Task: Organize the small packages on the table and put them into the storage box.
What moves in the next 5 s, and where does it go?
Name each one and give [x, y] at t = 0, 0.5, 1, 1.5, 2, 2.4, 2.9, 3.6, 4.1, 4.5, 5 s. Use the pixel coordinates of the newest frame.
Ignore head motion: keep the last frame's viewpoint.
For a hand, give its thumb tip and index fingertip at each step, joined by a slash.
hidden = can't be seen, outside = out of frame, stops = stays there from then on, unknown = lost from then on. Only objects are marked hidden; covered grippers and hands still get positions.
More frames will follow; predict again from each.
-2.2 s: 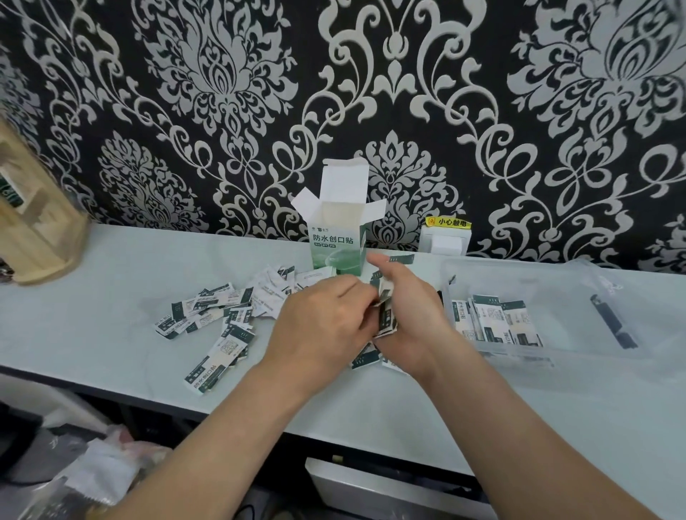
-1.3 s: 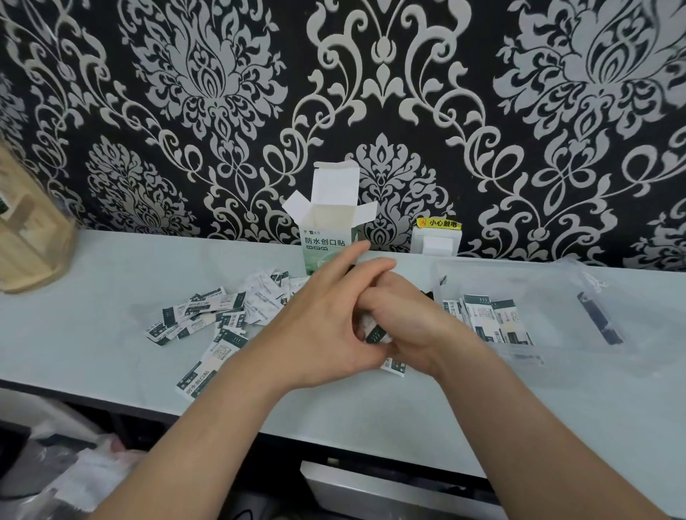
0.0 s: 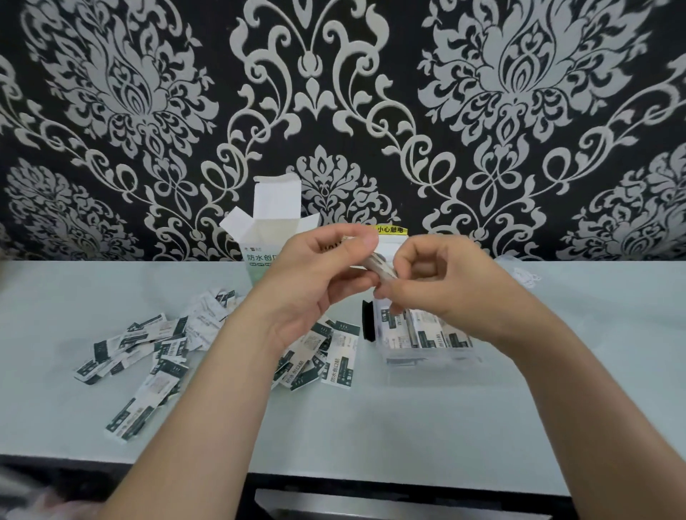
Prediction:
stack of green-and-white bandage packets: [379, 266] [444, 251] [485, 268] [472, 312] [469, 331] [469, 336] [474, 319] stops
stack of green-and-white bandage packets: hidden hidden hidden hidden hidden hidden hidden [287, 358] [292, 346] [333, 286] [325, 267]
left hand: [376, 242]/[382, 236] [423, 231]/[429, 241] [457, 255]/[461, 262] [432, 319]/[460, 333] [432, 324]/[456, 338] [430, 317]/[452, 331] [398, 280]/[430, 289] [280, 386]/[278, 357] [264, 340]/[266, 340] [242, 302]/[251, 287] [225, 271]/[213, 251]
right hand: [378, 292]/[400, 289] [462, 257]/[471, 249] [520, 254]/[527, 262] [516, 317]/[510, 320] [475, 319]/[489, 331] [478, 318]/[484, 323] [423, 292]/[442, 295] [300, 365]/[293, 334] [313, 340]/[279, 290] [335, 296]/[309, 259] [319, 274]/[322, 239]

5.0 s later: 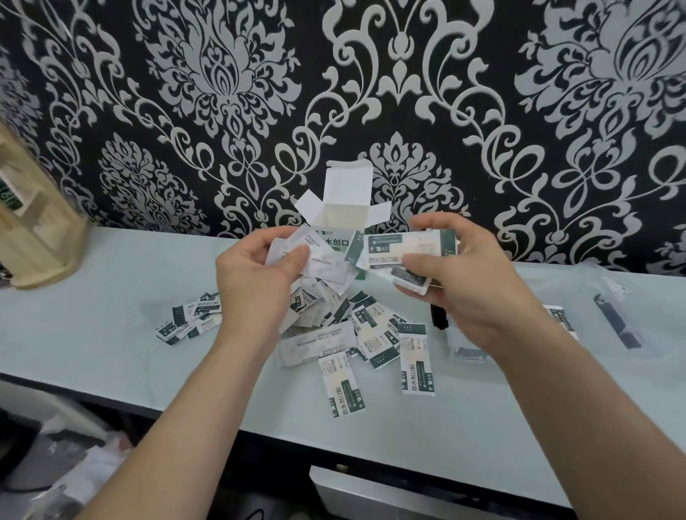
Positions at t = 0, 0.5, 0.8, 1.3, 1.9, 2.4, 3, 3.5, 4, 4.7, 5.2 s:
stack of green-and-white bandage packets: [407, 255] [335, 303] [338, 317] [331, 308] [352, 324] [339, 307] [358, 304] [355, 300] [355, 288] [383, 285] [386, 240]
left hand: [306, 250]/[299, 229] [288, 239]/[278, 221] [300, 266]/[296, 247] [297, 318]/[293, 306] [315, 335]/[328, 340] [341, 295]/[343, 255] [325, 355]/[334, 328] [338, 290]/[350, 277] [327, 253]/[331, 245] [355, 266]/[392, 262] [382, 162]/[382, 171]
right hand: [400, 261]/[406, 226] [343, 319]/[340, 299] [349, 313]/[343, 308] [349, 310]/[330, 302] [342, 281]/[340, 307] [338, 300]/[331, 265] [374, 325]/[361, 318] [351, 274]/[327, 291] [358, 252]/[329, 276] [378, 251]/[344, 264] [385, 234]/[370, 246]

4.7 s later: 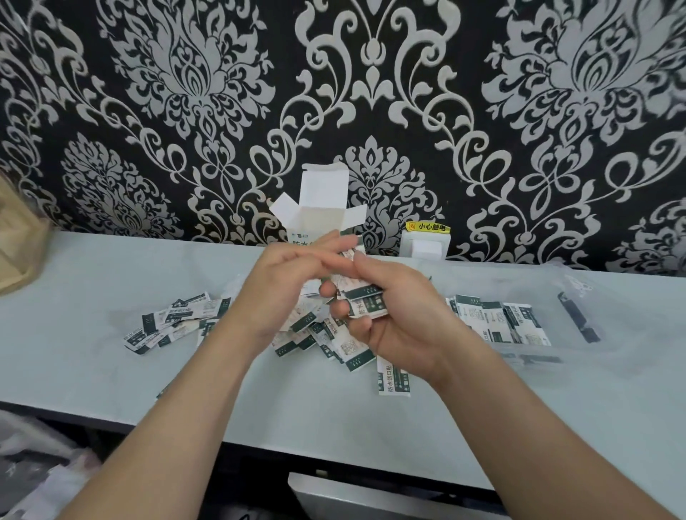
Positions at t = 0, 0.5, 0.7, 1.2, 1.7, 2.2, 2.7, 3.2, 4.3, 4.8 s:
stack of green-and-white bandage packets: [357, 287] [360, 242] [383, 241] [434, 236] [460, 258] [468, 292] [453, 310] [447, 316] [459, 337] [453, 336]
left hand: [328, 269]/[365, 265] [353, 166]/[353, 175] [399, 174]/[385, 193] [423, 177]/[428, 211] [451, 191]/[447, 231] [455, 268]/[462, 249] [437, 271]/[448, 255] [444, 292]/[455, 287] [442, 322]/[476, 326] [456, 336]/[446, 335]
right hand: [352, 254]/[318, 267] [358, 237]/[343, 249] [384, 228]/[372, 234] [429, 234]/[408, 226] [451, 259]/[443, 251] [464, 285]/[496, 310] [454, 304]/[466, 306] [457, 292]/[454, 282] [492, 297]/[479, 293] [497, 297]/[482, 296]

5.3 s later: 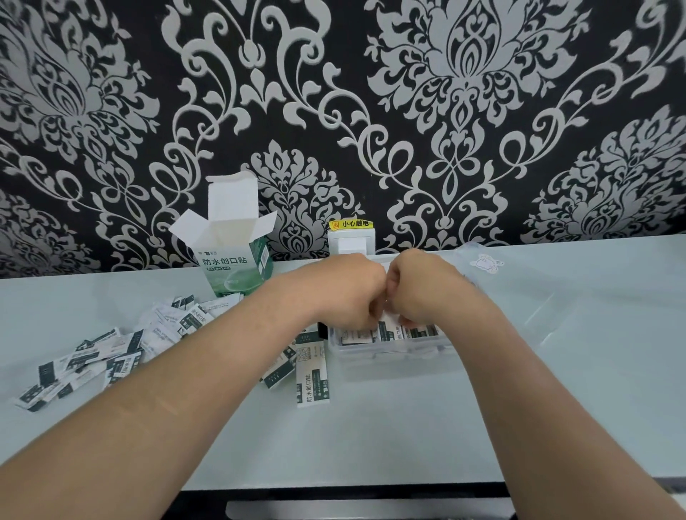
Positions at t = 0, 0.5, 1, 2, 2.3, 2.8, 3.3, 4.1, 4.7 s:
stack of green-and-white bandage packets: [359, 333] [346, 321] stops
stack of green-and-white bandage packets: hidden hidden hidden [189, 328] [185, 336] [180, 314] [205, 304] [242, 301] [236, 335]
loose pile of bandage packets: [158, 332] [158, 332] [139, 350] [143, 369] [142, 371] [83, 363] stops
left hand: [372, 316]/[375, 326] [207, 270]/[220, 269] [154, 341]/[132, 326] [178, 347]/[172, 287] [185, 347]/[189, 323] [179, 323]/[164, 309] [193, 292]/[207, 294] [229, 303]/[232, 279] [258, 369]/[248, 256]
right hand: [400, 297]/[393, 293] [277, 256]/[262, 264] [164, 371]/[174, 328] [210, 351]/[180, 358] [235, 344]/[217, 355] [242, 317]/[219, 316] [222, 298]/[216, 299] [231, 282]/[232, 271] [214, 312]/[207, 281]

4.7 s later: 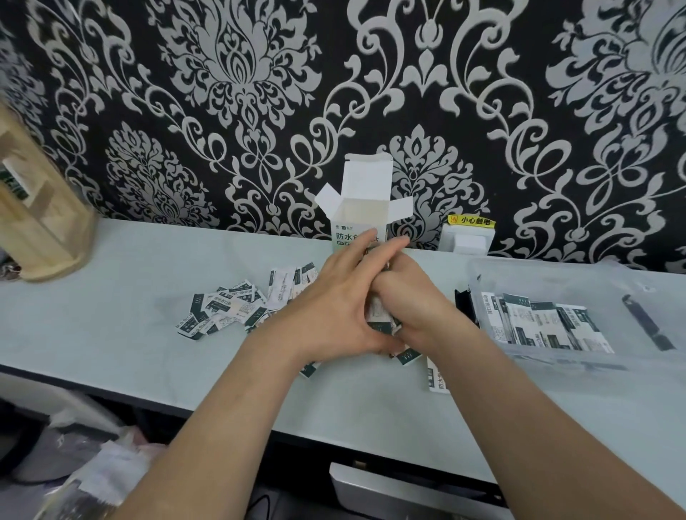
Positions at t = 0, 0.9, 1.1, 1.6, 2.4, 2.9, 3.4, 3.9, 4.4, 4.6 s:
stack of green-and-white bandage packets: [379, 311] [375, 288] [383, 276] [370, 308] [383, 308] [371, 301] [379, 281] [381, 292] [384, 303] [399, 301]
left hand: [403, 348]/[409, 237] [337, 333]/[332, 306] [346, 312]/[333, 283] [371, 278]/[375, 269] [316, 302]/[301, 293] [337, 274]/[325, 246] [394, 280]/[392, 278] [369, 237]/[379, 205] [383, 229]/[402, 200] [431, 347]/[432, 221]
right hand: [358, 284]/[348, 254] [372, 296]/[355, 281] [369, 276]/[361, 260] [364, 278]/[348, 268] [358, 272]/[359, 271] [346, 253]/[341, 257] [364, 229]/[350, 243] [369, 234]/[338, 244] [360, 241]/[330, 245] [366, 253]/[369, 259]

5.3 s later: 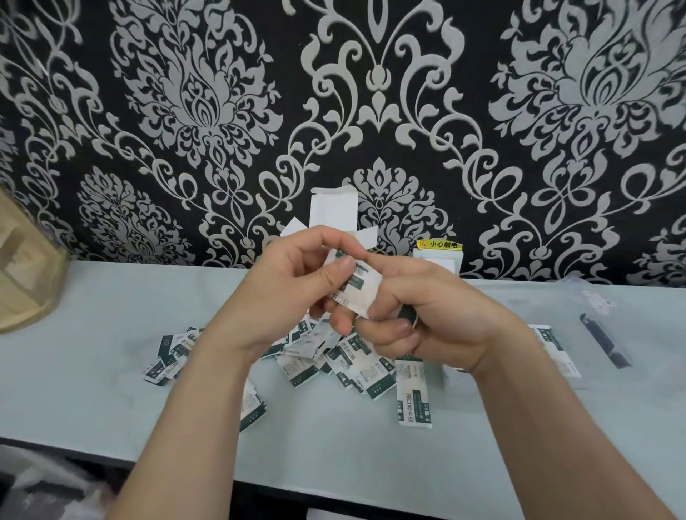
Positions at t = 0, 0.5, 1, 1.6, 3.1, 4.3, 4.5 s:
stack of green-and-white bandage packets: [362, 287] [445, 273] [502, 272] [535, 311] [521, 338] [534, 350] [534, 350]
left hand: [357, 263]/[366, 256] [430, 261]/[428, 252] [501, 260]/[494, 251] [506, 291]/[529, 267] [475, 341]/[492, 353] [494, 303]/[516, 308] [429, 282]/[453, 292]
right hand: [369, 315]/[314, 271] [422, 298]/[448, 282] [497, 300]/[512, 295] [514, 308]/[514, 289] [538, 335]/[535, 324] [540, 306]/[543, 304] [480, 277]/[458, 287]

